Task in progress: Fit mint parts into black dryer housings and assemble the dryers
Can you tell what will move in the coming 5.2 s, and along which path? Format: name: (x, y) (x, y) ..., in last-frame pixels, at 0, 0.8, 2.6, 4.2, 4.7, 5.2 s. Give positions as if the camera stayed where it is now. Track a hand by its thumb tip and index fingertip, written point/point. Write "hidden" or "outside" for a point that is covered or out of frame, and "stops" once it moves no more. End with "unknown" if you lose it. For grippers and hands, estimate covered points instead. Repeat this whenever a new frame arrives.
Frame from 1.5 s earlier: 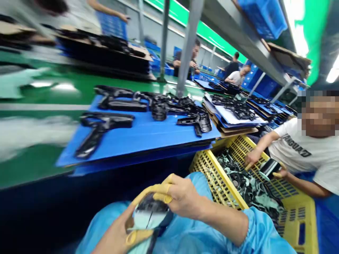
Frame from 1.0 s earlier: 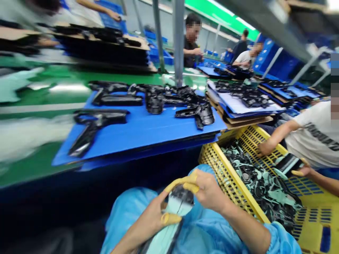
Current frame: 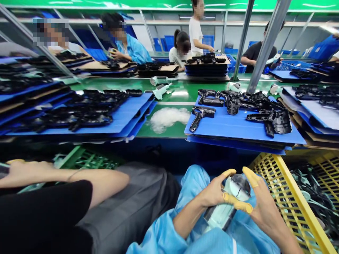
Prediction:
mint and black dryer assembly: (227, 203) (228, 207) (250, 221) (241, 209) (248, 208) (250, 198)
clear plastic disc: (238, 188) (239, 191) (261, 215) (247, 202) (259, 200) (258, 176)
left hand: (241, 208)/(236, 173) (245, 212)/(240, 175) (264, 236)/(266, 211) (254, 217)/(248, 186) (262, 222)/(258, 184) (265, 205)/(254, 160)
right hand: (237, 197)/(243, 172) (237, 202)/(240, 176) (267, 214)/(253, 192) outside unknown

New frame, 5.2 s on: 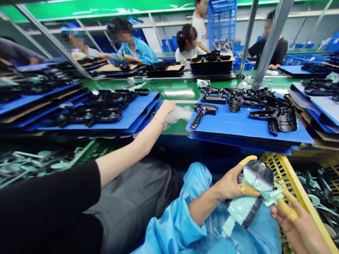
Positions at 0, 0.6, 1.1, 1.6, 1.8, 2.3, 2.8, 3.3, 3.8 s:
mint and black dryer assembly: (249, 196) (242, 197) (244, 190) (246, 188) (249, 190) (249, 187) (251, 192) (260, 211) (253, 212)
small mint and black clip: (272, 197) (264, 208) (281, 192) (278, 193) (277, 193) (276, 195) (269, 197) (279, 243) (267, 236)
clear plastic disc: (258, 175) (252, 175) (256, 181) hidden hidden hidden hidden hidden hidden
left hand: (264, 204)/(256, 158) (255, 195)/(252, 166) (256, 199)/(249, 164) (257, 199)/(250, 165) (257, 201)/(251, 167) (256, 199)/(250, 167) (262, 209)/(255, 170) (266, 245)/(266, 192) (253, 242)/(259, 194)
right hand: (283, 205)/(279, 194) (270, 217)/(266, 196) (279, 204)/(278, 185) unknown

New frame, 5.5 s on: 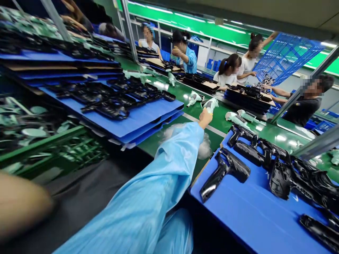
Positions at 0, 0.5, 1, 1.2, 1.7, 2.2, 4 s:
mint and black dryer assembly: hidden (210, 105) (279, 177) stops

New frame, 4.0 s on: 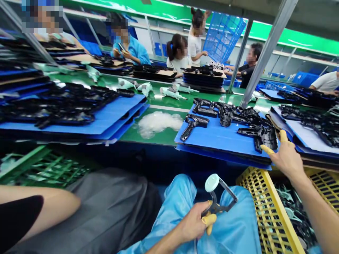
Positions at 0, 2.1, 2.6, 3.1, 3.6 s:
dark frame with mint disc: (220, 196) (243, 184) (248, 196) (249, 197) (248, 204)
black dryer housing half: hidden (267, 182) (253, 204) (256, 205) (255, 217)
left hand: (217, 217)/(217, 218) (272, 226)/(260, 195) (258, 220)/(257, 210) outside/(256, 234) (238, 243)/(236, 230)

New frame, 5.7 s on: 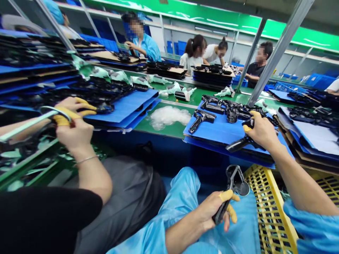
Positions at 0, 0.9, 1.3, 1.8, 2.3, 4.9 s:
dark frame with mint disc: (234, 183) (225, 169) (239, 175) (246, 184) (246, 188) hidden
black dryer housing half: (232, 192) (223, 177) (235, 185) (238, 201) (236, 202) hidden
black dryer housing half: (248, 138) (241, 131) stops
black dryer housing half: hidden hidden (250, 192) (246, 198) (244, 200) hidden
left hand: (234, 191)/(237, 201) (224, 174)/(231, 186) (236, 183)/(244, 200) (244, 193)/(252, 209) (243, 206)/(246, 216) outside/(295, 224)

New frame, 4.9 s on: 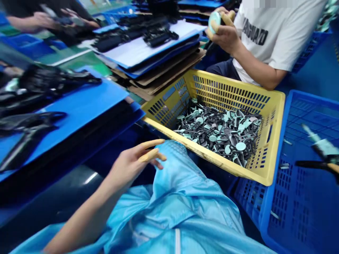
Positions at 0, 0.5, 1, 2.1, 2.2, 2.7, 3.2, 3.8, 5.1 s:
black dryer housing half: hidden (195, 181) (168, 142) outside outside outside outside (80, 227) (120, 188)
black dryer housing half: hidden (199, 185) (171, 148) outside outside outside outside (85, 224) (126, 191)
long mint dryer body piece: hidden (169, 178) (140, 176) outside outside outside outside outside (105, 213)
clear plastic disc: hidden hidden hidden hidden hidden hidden hidden (43, 232) (118, 184)

